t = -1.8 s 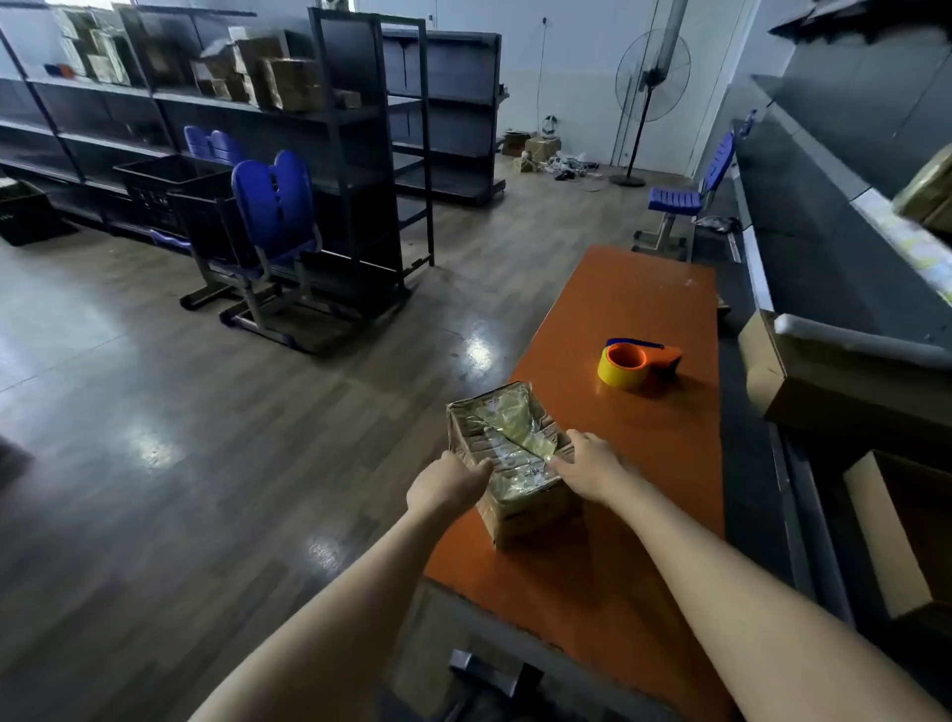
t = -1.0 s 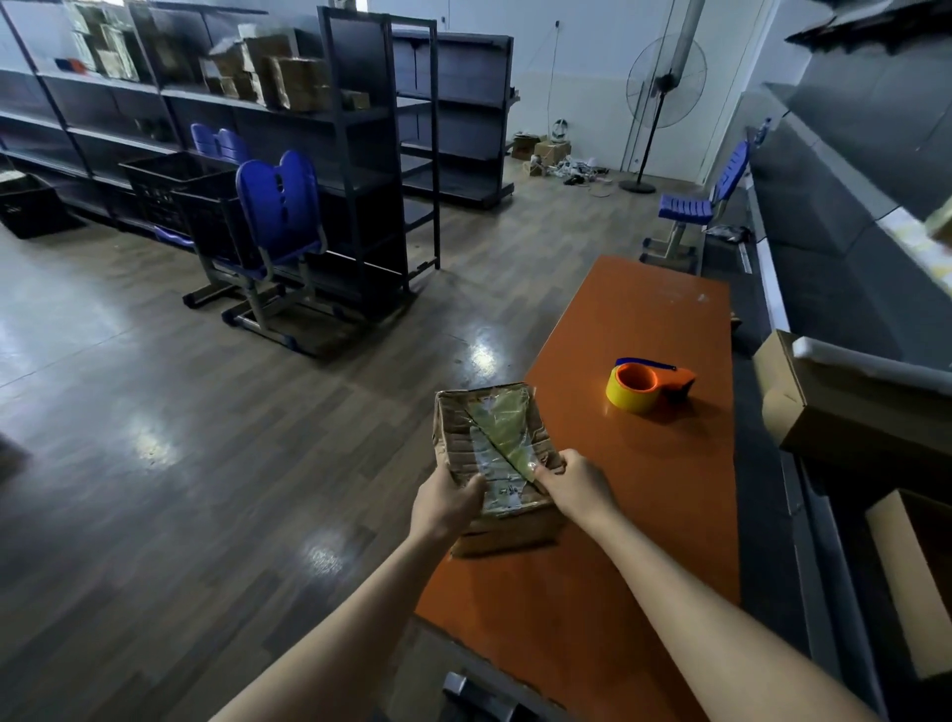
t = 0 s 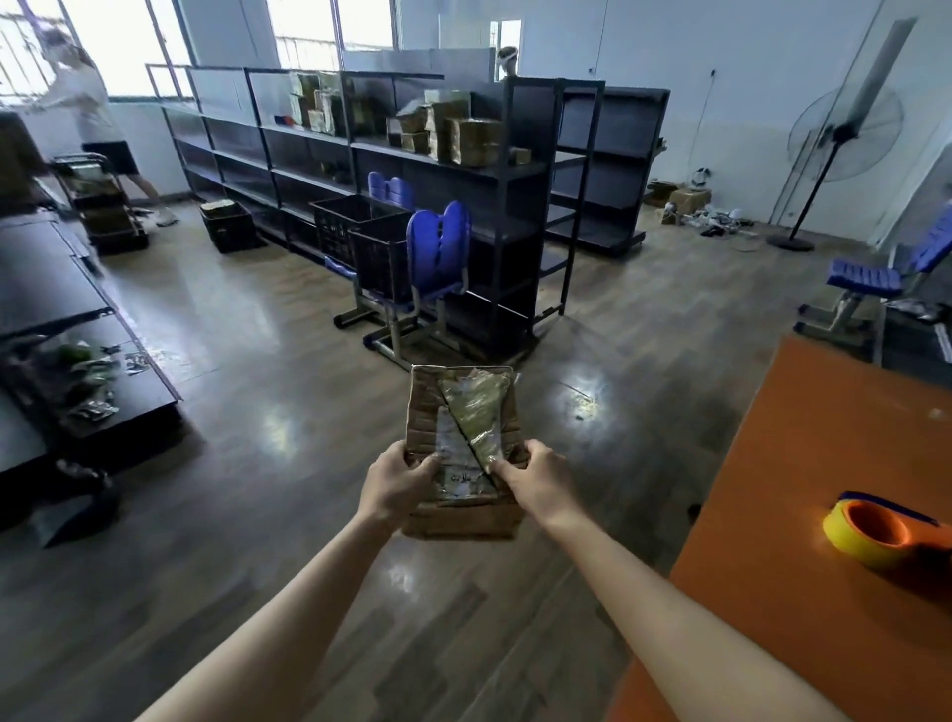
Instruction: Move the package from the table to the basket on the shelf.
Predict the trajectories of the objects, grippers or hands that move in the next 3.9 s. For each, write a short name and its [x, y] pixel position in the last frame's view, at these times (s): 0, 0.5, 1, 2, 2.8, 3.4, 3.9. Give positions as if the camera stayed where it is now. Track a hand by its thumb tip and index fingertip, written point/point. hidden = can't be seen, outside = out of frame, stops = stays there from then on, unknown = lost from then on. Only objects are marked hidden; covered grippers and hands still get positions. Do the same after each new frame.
small cardboard box with yellow-green tape: [463, 450] [390, 340] [390, 265] [361, 191] [375, 182] [379, 157] [374, 139]
left hand: [435, 456]/[432, 455] [375, 351]/[374, 354] [377, 277]/[375, 279] [354, 199]/[351, 197] [370, 188]/[369, 190] [377, 167]/[379, 166] [373, 154]/[377, 152]
right hand: [489, 456]/[512, 456] [412, 347]/[431, 350] [404, 270]/[415, 276] [372, 198]/[381, 204] [384, 187]/[391, 193] [389, 170]/[400, 175] [387, 159]/[386, 155]

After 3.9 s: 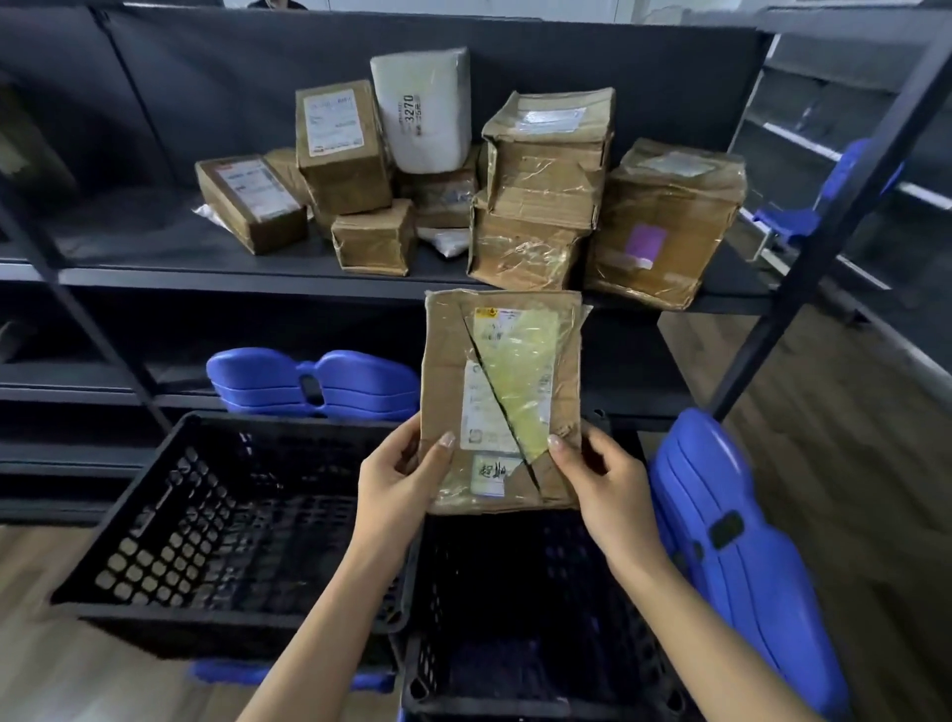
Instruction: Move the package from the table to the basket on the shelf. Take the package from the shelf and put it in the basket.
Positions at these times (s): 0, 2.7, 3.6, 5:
small cardboard box with yellow-green tape: [501, 402] [487, 508] stops
left hand: [449, 436]/[449, 412] [483, 521]/[460, 505] [483, 420]/[467, 392] [514, 117]/[497, 144]
right hand: [548, 440]/[553, 436] [502, 561]/[508, 525] [529, 433]/[534, 396] [584, 119]/[599, 142]

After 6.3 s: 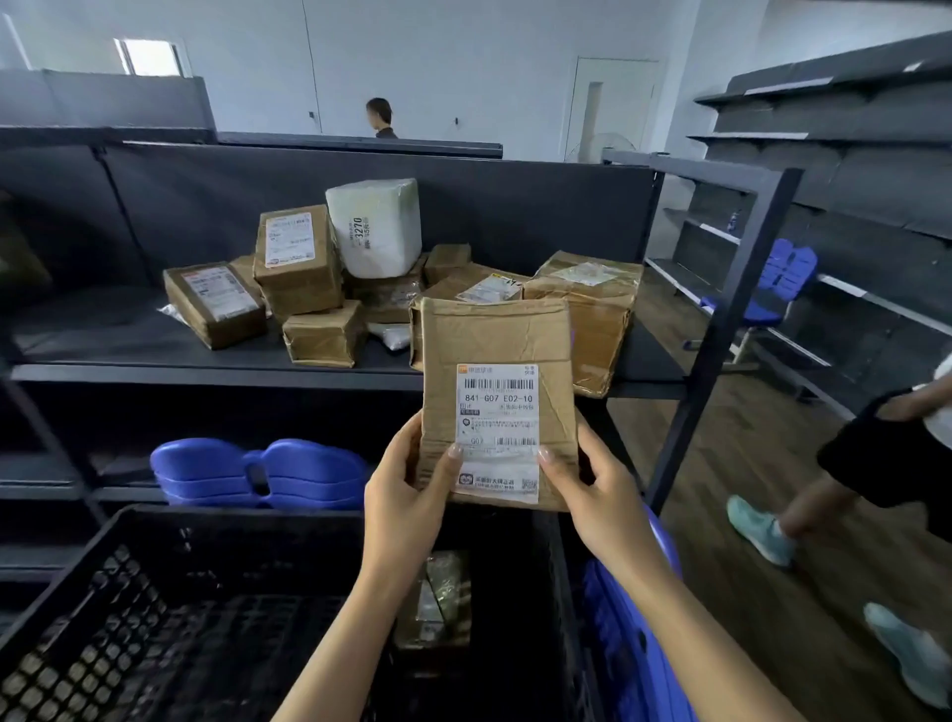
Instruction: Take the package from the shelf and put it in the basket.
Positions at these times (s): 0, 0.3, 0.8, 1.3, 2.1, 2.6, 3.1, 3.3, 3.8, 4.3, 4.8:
cardboard box with barcode label: [498, 403] [499, 438] [512, 504] [512, 588] [501, 603] [511, 598] [507, 603] [508, 608] [508, 606] [509, 604] [510, 594]
left hand: [456, 452]/[439, 411] [458, 488]/[439, 441] [480, 528]/[473, 501] [478, 608]/[475, 595] [475, 629]/[469, 609] [482, 621]/[474, 590] [478, 618]/[477, 592] [480, 623]/[482, 601] unknown
right hand: [540, 451]/[549, 403] [542, 490]/[552, 439] [546, 526]/[558, 508] [539, 605]/[541, 600] [527, 620]/[529, 610] [543, 609]/[542, 595] [534, 609]/[541, 593] [531, 611]/[544, 595] unknown

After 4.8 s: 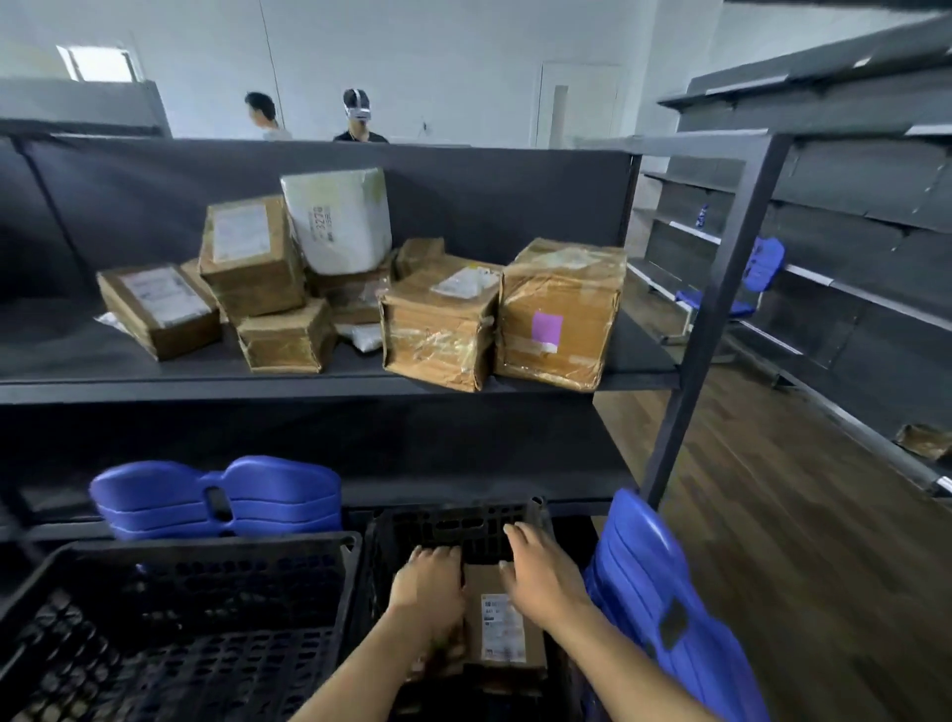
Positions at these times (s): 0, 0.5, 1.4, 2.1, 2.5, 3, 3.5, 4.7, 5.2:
large cardboard box with purple sticker: [559, 314] [559, 314] [559, 314] [588, 266] [567, 232] [310, 350] [143, 413] [137, 505] [207, 597]
left hand: [464, 577]/[456, 554] [471, 385]/[455, 361] [533, 259]/[519, 272] [554, 240]/[553, 246] [506, 238]/[513, 231] [139, 416]/[139, 342] outside outside/[20, 500] [112, 618]/[114, 593]
right hand: [501, 552]/[506, 511] [546, 360]/[562, 325] [598, 261]/[617, 277] [622, 245]/[631, 265] [606, 238]/[616, 231] [276, 439]/[345, 365] [91, 495]/[201, 396] [95, 504]/[150, 499] [179, 592]/[227, 582]

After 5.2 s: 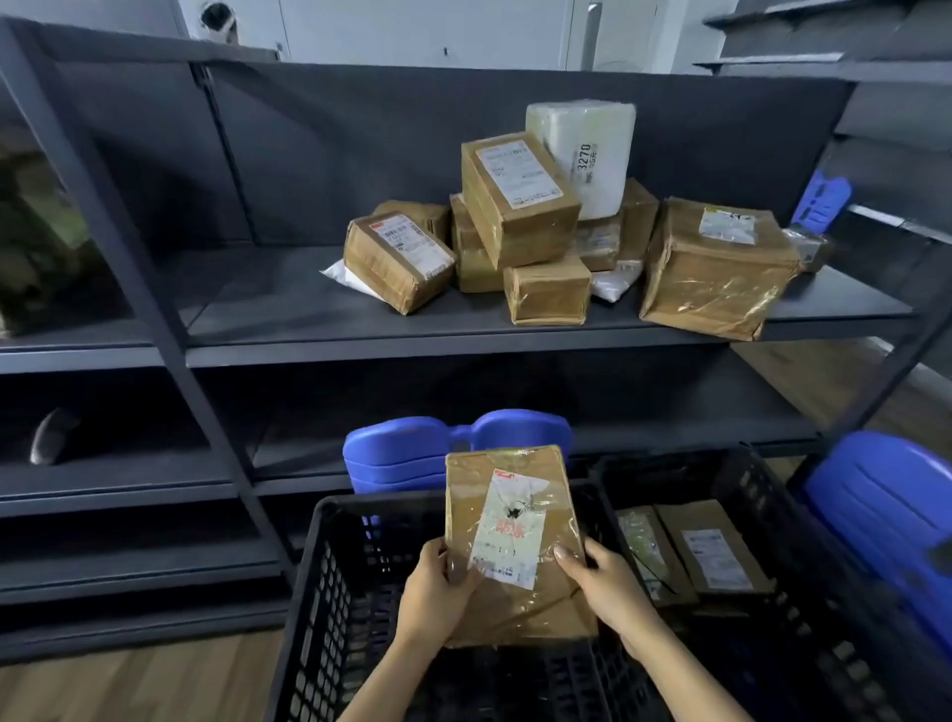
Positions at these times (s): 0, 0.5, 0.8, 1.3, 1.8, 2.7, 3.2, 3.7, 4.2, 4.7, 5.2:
large cardboard box with purple sticker: [513, 545] [530, 580] [538, 600] [531, 606] [532, 604] [537, 602] [529, 593] [528, 589] [519, 588] [514, 571] [514, 571]
left hand: [481, 568]/[455, 544] [504, 587]/[480, 566] [508, 607]/[488, 570] [503, 600]/[488, 561] [495, 566]/[498, 540] [504, 545]/[516, 519] [498, 585]/[509, 547] [500, 608]/[503, 549] [465, 565]/[487, 523] [504, 459]/[514, 407] [625, 388]/[600, 332]
right hand: [552, 542]/[561, 530] [565, 579]/[585, 569] [573, 604]/[590, 594] [563, 613]/[577, 609] [541, 618]/[548, 617] [515, 615]/[537, 624] [504, 602]/[526, 615] [511, 592]/[555, 588] [504, 576]/[542, 550] [555, 485]/[588, 455] [698, 397]/[721, 363]

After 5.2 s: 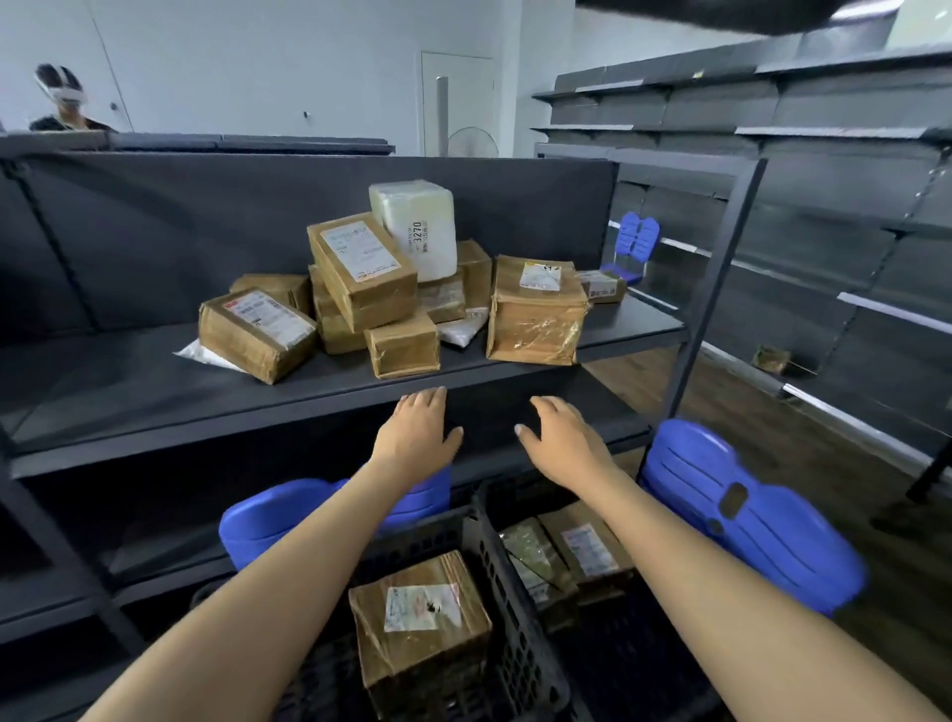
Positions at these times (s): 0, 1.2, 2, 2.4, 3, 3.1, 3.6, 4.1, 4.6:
cardboard box with label marked 69: [537, 310] [532, 310] [580, 276] [580, 276] [542, 307] [533, 314] [460, 391] [320, 489] [274, 618]
left hand: [462, 422]/[440, 379] [510, 278]/[486, 291] [560, 278]/[551, 278] [571, 311]/[537, 292] [530, 339]/[508, 328] [521, 349]/[502, 338] [435, 416]/[443, 423] [275, 534]/[271, 532] [223, 654]/[206, 684]
right hand: [517, 420]/[534, 390] [563, 286]/[567, 303] [616, 291]/[612, 292] [622, 300]/[613, 290] [598, 312]/[584, 303] [591, 315]/[575, 308] [508, 373]/[501, 384] [373, 478]/[374, 490] [314, 597]/[314, 598]

